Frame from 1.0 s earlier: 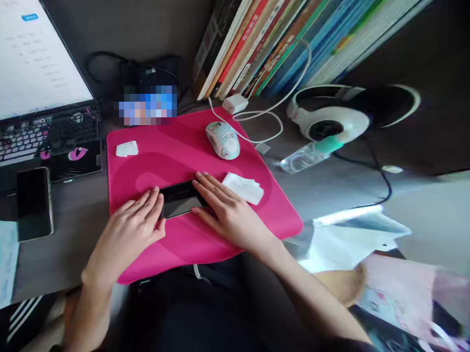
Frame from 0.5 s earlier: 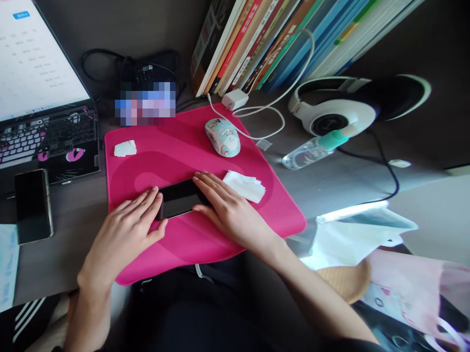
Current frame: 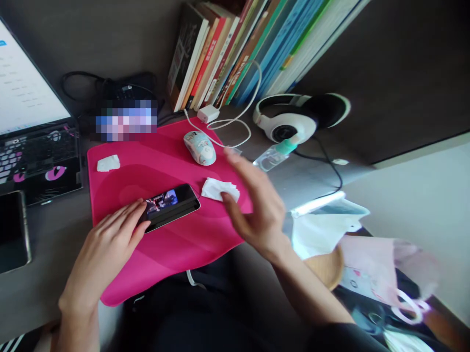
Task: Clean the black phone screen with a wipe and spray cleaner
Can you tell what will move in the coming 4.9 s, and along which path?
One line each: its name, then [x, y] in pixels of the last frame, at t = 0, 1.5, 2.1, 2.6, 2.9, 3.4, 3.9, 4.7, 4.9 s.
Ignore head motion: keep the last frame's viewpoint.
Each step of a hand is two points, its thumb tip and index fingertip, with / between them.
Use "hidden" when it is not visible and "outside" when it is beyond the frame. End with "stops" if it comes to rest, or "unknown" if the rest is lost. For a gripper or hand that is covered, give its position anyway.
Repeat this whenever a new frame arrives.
clear spray bottle with green collar: [275, 155] [243, 206] [192, 232] [192, 230] [194, 227] [276, 170] [284, 163] [275, 172] [275, 172]
folded white wipe: [219, 190] [219, 190] [219, 190] [219, 190] [219, 190] [219, 190] [219, 190] [219, 190] [209, 187]
clear glass screen protector: [169, 204] [163, 209] [160, 206] [160, 208] [160, 208] [158, 207] [157, 206] [117, 191] [117, 191]
left hand: [145, 225]/[147, 203] [144, 222]/[147, 206] [144, 219]/[146, 205] [143, 220]/[145, 207] [144, 219]/[146, 207] [143, 220]/[145, 209] [143, 220]/[146, 209] [115, 210]/[110, 192] [136, 216]/[133, 196]
right hand: [221, 193]/[228, 157] [236, 214]/[236, 166] [192, 233]/[167, 217] [193, 229]/[171, 212] [195, 227]/[173, 209] [252, 177]/[274, 132] [264, 170]/[305, 126] [227, 200]/[210, 186] [222, 194]/[211, 190]

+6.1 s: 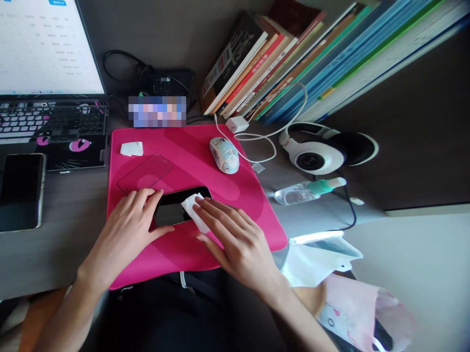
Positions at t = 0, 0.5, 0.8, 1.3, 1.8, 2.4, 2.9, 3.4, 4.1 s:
folded white wipe: [195, 210] [193, 199] [190, 198] [178, 199] [162, 198] [161, 205] [173, 211] [199, 193] [203, 188]
left hand: [170, 225]/[164, 191] [169, 227]/[161, 194] [170, 226]/[162, 194] [157, 225]/[159, 189] [156, 227]/[156, 183] [154, 222]/[160, 186] [162, 227]/[162, 195] stops
right hand: [198, 234]/[188, 202] [193, 227]/[187, 196] [185, 230]/[184, 195] [171, 236]/[171, 201] [154, 238]/[153, 203] [159, 249]/[152, 215] [176, 246]/[168, 218] [198, 220]/[192, 192] [200, 212]/[197, 183]

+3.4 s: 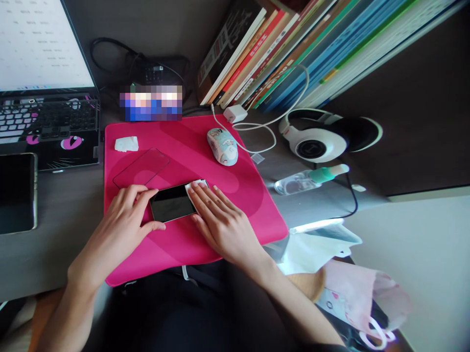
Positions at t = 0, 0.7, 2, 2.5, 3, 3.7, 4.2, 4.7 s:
folded white wipe: [195, 188] [199, 182] [203, 187] [200, 184] [187, 184] [160, 189] [156, 198] [159, 209]
left hand: [161, 224]/[159, 191] [162, 222]/[159, 191] [161, 222]/[159, 191] [161, 223]/[159, 192] [162, 222]/[157, 178] [149, 220]/[150, 172] [153, 218]/[151, 172] [151, 220]/[155, 177]
right hand: [196, 215]/[189, 186] [198, 206]/[193, 177] [197, 219]/[201, 185] [192, 215]/[193, 179] [174, 217]/[178, 185] [151, 227]/[150, 196] [157, 235]/[148, 207] [172, 239]/[152, 217]

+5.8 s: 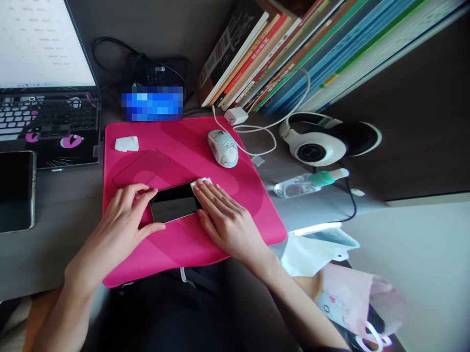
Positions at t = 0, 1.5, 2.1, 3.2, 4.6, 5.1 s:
folded white wipe: [201, 185] hidden [245, 186] stops
clear glass screen protector: [140, 170] [140, 170] [142, 172] [169, 175] [186, 194] [183, 198]
left hand: [161, 223]/[158, 190] [140, 202]/[129, 170] [134, 191]/[129, 162] [155, 207]/[154, 196] [166, 221]/[157, 186] [165, 221]/[159, 189]
right hand: [203, 211]/[192, 184] [226, 203]/[210, 176] [218, 192]/[207, 172] [214, 203]/[252, 168] [205, 207]/[208, 169] [202, 208]/[200, 174]

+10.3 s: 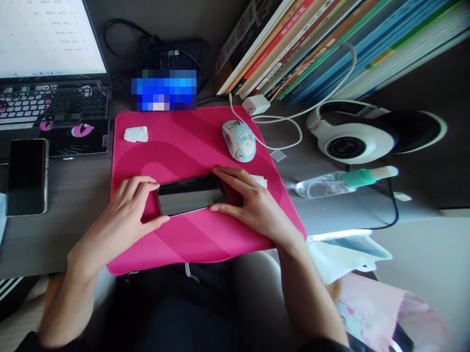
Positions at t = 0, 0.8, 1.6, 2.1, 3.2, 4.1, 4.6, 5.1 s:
left hand: [167, 216]/[161, 188] [169, 218]/[161, 188] [169, 216]/[161, 188] [169, 216]/[161, 188] [169, 215]/[160, 189] [171, 216]/[167, 186] [171, 215]/[168, 181] [171, 215]/[168, 182]

